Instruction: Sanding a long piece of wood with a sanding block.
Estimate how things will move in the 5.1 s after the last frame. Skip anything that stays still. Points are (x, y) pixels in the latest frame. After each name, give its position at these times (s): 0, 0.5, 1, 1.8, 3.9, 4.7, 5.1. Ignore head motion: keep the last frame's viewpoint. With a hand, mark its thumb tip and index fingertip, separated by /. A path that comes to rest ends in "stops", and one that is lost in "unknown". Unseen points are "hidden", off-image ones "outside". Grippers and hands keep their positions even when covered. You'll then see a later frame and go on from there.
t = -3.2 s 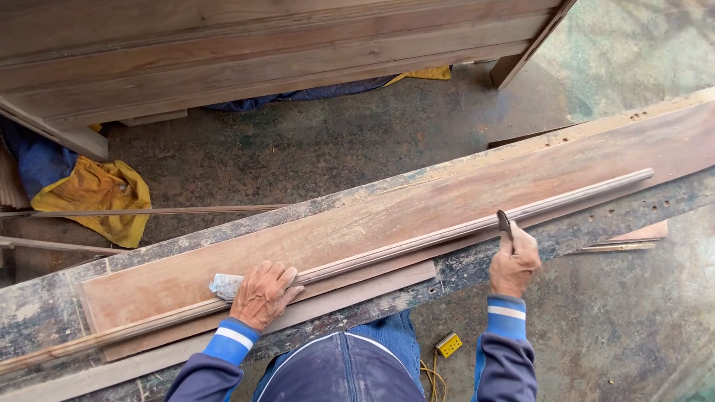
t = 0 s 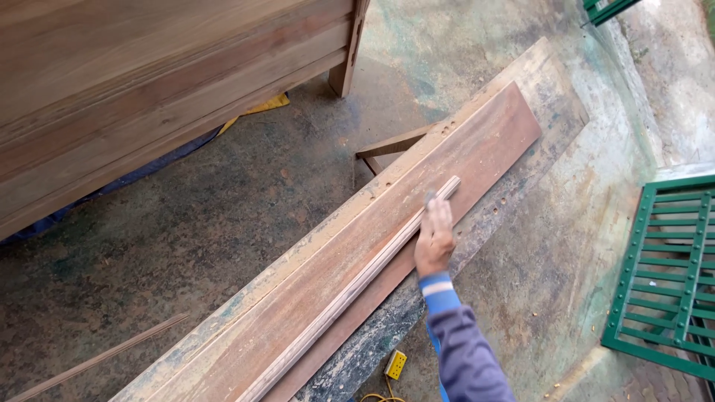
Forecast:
long grooved wooden strip: hidden hidden outside outside (307, 313) stops
small gray sanding block: (431, 202) (346, 284) (268, 343) (231, 386) (380, 279) (415, 215) (415, 213)
right hand: (429, 214)/(433, 198) (359, 280)/(355, 264) (274, 361)/(266, 342) outside/(222, 383) (389, 272)/(382, 267) (403, 235)/(405, 220) (407, 229)/(407, 223)

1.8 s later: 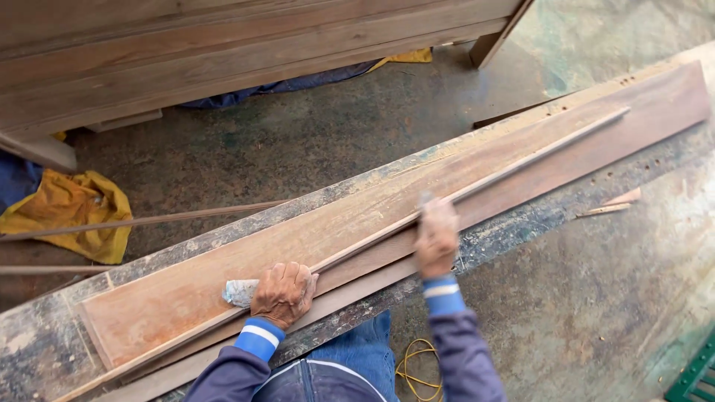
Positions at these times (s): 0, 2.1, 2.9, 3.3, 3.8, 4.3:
long grooved wooden strip: (341, 256) (442, 210) (463, 197) (462, 198) (459, 201) (442, 211)
small gray sanding block: (429, 205) (550, 171) (572, 144) (575, 141) (527, 166) (496, 178)
left hand: (316, 277)/(305, 274) (404, 236)/(394, 230) (430, 226)/(416, 219) (428, 228)/(414, 220) (425, 230)/(412, 221) (433, 225)/(417, 219)
right hand: (422, 216)/(421, 203) (561, 166)/(550, 165) (557, 158)/(560, 147) (565, 152)/(563, 149) (530, 175)/(530, 163) (501, 186)/(500, 173)

